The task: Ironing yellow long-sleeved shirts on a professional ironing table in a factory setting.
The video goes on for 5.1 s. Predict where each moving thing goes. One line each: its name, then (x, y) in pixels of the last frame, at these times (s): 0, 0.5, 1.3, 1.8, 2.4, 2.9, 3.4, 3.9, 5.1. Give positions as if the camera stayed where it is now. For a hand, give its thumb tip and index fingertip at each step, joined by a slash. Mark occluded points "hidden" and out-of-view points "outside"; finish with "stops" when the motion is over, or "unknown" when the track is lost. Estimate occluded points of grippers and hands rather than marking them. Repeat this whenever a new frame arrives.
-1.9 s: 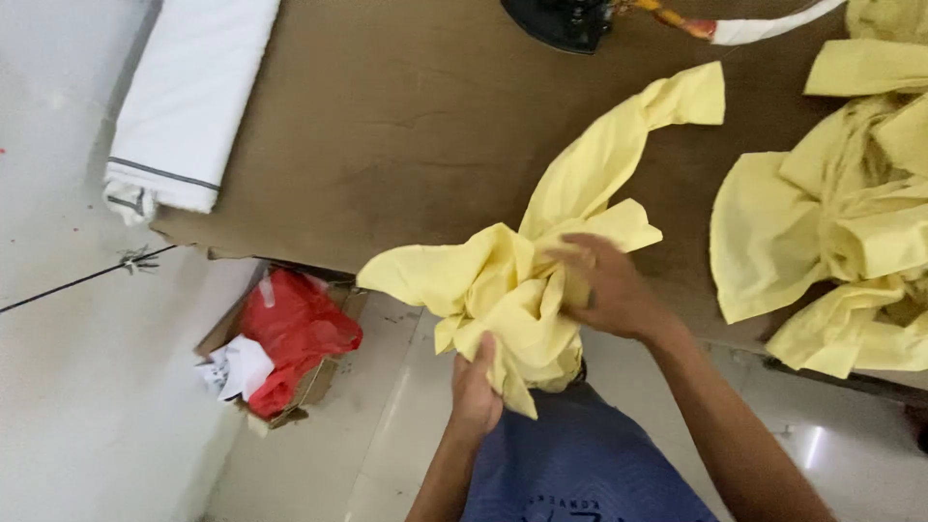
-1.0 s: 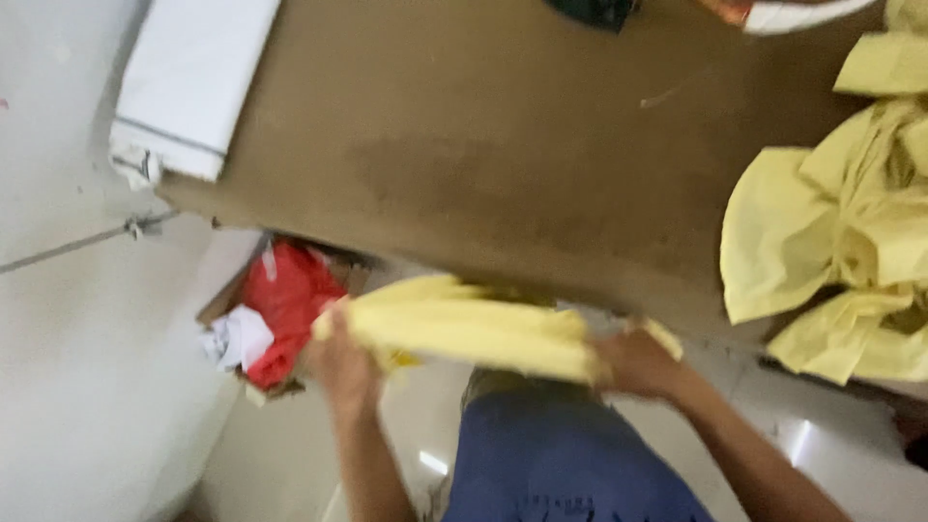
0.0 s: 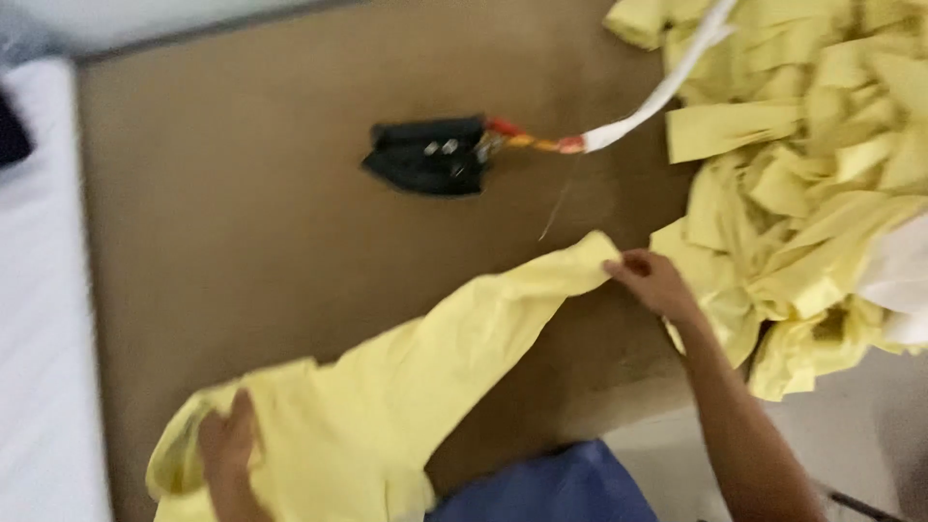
yellow long-sleeved shirt: (348, 435) (337, 434) (347, 413) (329, 409) (337, 416) (337, 424) (307, 432) (320, 432) (288, 459)
black steam iron: (428, 157) (428, 157) (428, 157) (428, 157) (420, 172) (633, 250) (523, 356) (458, 387) (303, 353)
left hand: (246, 387)/(222, 416) (213, 380)/(205, 407) (265, 354)/(226, 362) (435, 318)/(399, 292) (521, 337)/(499, 313) (457, 387)/(465, 355) (391, 426)/(394, 392) (274, 390)/(238, 388) (144, 518)/(113, 512)
right hand: (610, 261)/(621, 264) (632, 256)/(642, 261) (627, 239)/(630, 248) (619, 229)/(653, 224) (385, 160)/(387, 141) (604, 226)/(626, 225) (486, 395)/(495, 352) (402, 410)/(427, 371) (227, 383)/(253, 349)

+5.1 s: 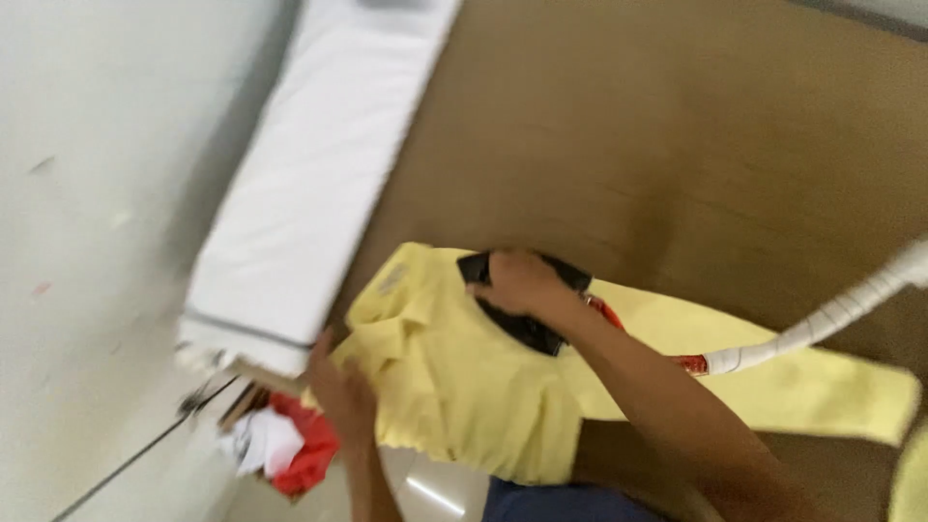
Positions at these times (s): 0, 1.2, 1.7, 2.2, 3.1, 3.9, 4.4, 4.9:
yellow long-sleeved shirt: (464, 377) (685, 380) outside outside (838, 470) (915, 484) (901, 478) (839, 519)
black steam iron: (525, 297) (898, 193) (898, 193) (898, 193) (898, 193) (786, 397) (758, 229) (830, 219)
left hand: (353, 352)/(330, 329) (826, 446)/(798, 424) outside (410, 391)/(398, 377) (721, 309)/(686, 312) (725, 298)/(699, 308) (523, 357)/(509, 353) (389, 370)/(357, 380)
right hand: (466, 287)/(497, 270) (816, 349)/(786, 358) unknown

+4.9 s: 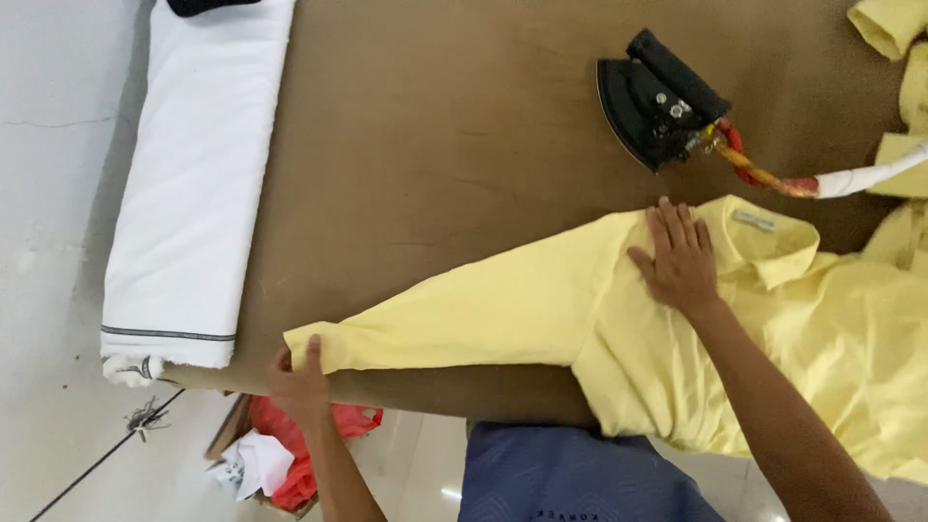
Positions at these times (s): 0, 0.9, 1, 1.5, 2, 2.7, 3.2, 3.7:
yellow long-sleeved shirt: (696, 355) (703, 359) (709, 341) (655, 296) (594, 378) (494, 325) (484, 297) (564, 329)
black steam iron: (657, 104) (657, 104) (657, 104) (657, 104) (527, 275) (357, 344) (285, 320) (431, 327)
left hand: (312, 338)/(289, 356) (311, 318)/(317, 304) (317, 322)/(316, 314) (315, 320)/(316, 321) (312, 329)/(298, 313) (301, 338)/(286, 303) (228, 357)/(220, 350) (330, 314)/(319, 291)
right hand: (634, 252)/(655, 210) (606, 268)/(629, 224) (604, 271)/(628, 226) (624, 184)/(653, 133) (515, 267)/(555, 263) (324, 354)/(371, 316) (247, 339)/(288, 315) (394, 319)/(445, 298)

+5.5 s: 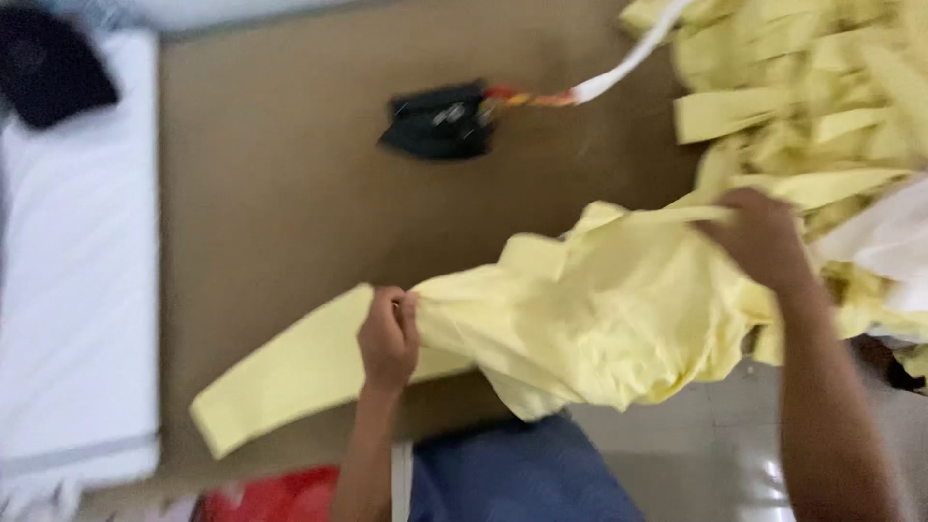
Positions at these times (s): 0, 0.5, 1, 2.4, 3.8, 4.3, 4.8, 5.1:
yellow long-sleeved shirt: (609, 312) (439, 462) (434, 330) (451, 334) (433, 297) (433, 289) (423, 283) (434, 297)
black steam iron: (439, 123) (439, 123) (439, 123) (439, 123) (439, 123) (439, 123) (422, 121) (422, 197)
left hand: (408, 302)/(407, 304) (228, 471)/(228, 482) (224, 370)/(193, 368) (287, 462)/(273, 460) (425, 221)/(410, 209) (389, 220)/(378, 212) (366, 216)/(354, 204) (391, 224)/(362, 202)

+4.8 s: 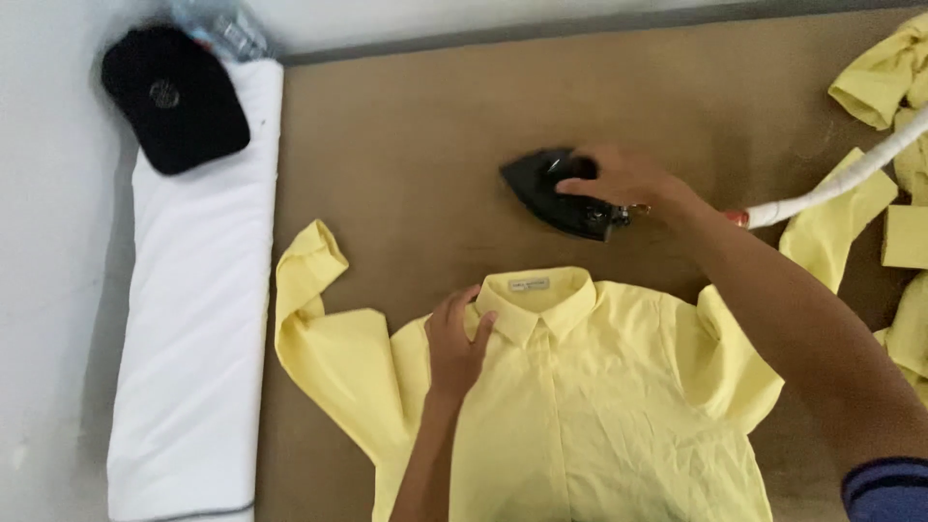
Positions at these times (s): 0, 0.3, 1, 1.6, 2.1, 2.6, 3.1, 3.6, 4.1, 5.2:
yellow long-sleeved shirt: (558, 421) (563, 426) (548, 422) (545, 444) (554, 435) (555, 466) (513, 478) (540, 446) (524, 403) (546, 380)
black steam iron: (566, 193) (558, 291) (510, 252) (566, 387) (637, 364) (496, 361) (439, 439) (615, 388) (632, 479) (776, 407)
left hand: (494, 312)/(479, 289) (516, 317)/(486, 283) (479, 334)/(465, 311) (538, 301)/(528, 294) (500, 300)/(488, 274) (351, 356)/(325, 350) (302, 407)/(309, 396) (413, 465)/(404, 446) (754, 385)/(737, 360) (415, 258)/(407, 252)
right hand: (563, 183)/(565, 161) (540, 271)/(602, 285) (480, 273)/(525, 273) (527, 389)/(557, 364) (608, 359)/(647, 343) (432, 401)/(459, 371) outside/(370, 492) (576, 435)/(603, 431) (654, 512)/(675, 487) (655, 226)/(664, 224)

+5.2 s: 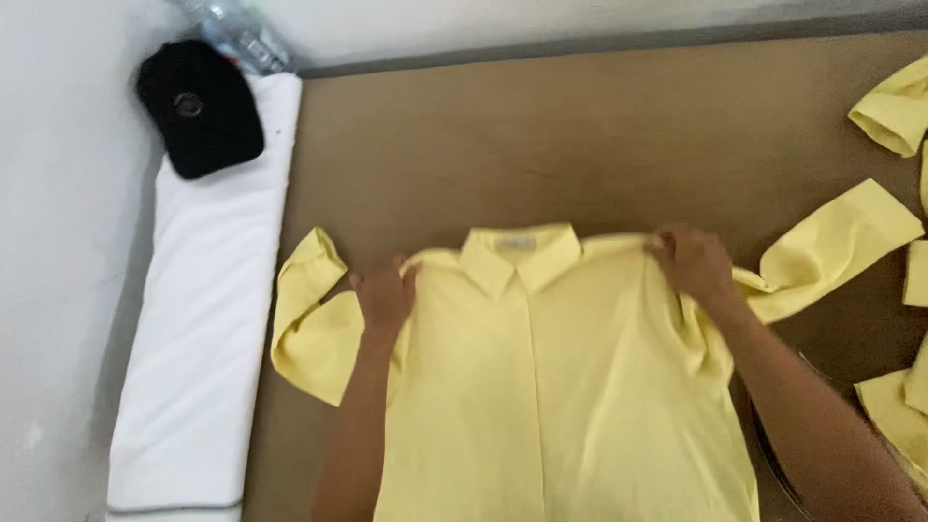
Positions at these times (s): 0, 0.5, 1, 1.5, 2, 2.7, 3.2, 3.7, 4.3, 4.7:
yellow long-sleeved shirt: (536, 399) (533, 289) (530, 302) (537, 318) (535, 309) (536, 315) (556, 321) (546, 320) (524, 316) (532, 295)
black steam iron: (783, 449) (783, 449) (783, 449) (779, 429) (790, 376) (723, 404) (675, 497) outside (673, 393) (684, 405)
left hand: (415, 270)/(407, 265) (460, 173)/(432, 142) (661, 432)/(657, 387) (766, 454)/(751, 424) (773, 466)/(776, 439) (680, 500)/(669, 459) outside/(540, 497) outside/(504, 506) (496, 516)/(500, 512) outside/(531, 515)
right hand: (653, 248)/(664, 246) (713, 153)/(733, 118) outside (852, 449)/(871, 466) (851, 376)/(869, 387) (725, 402)/(749, 397) outside/(647, 493) outside (634, 408)/(657, 373) outside

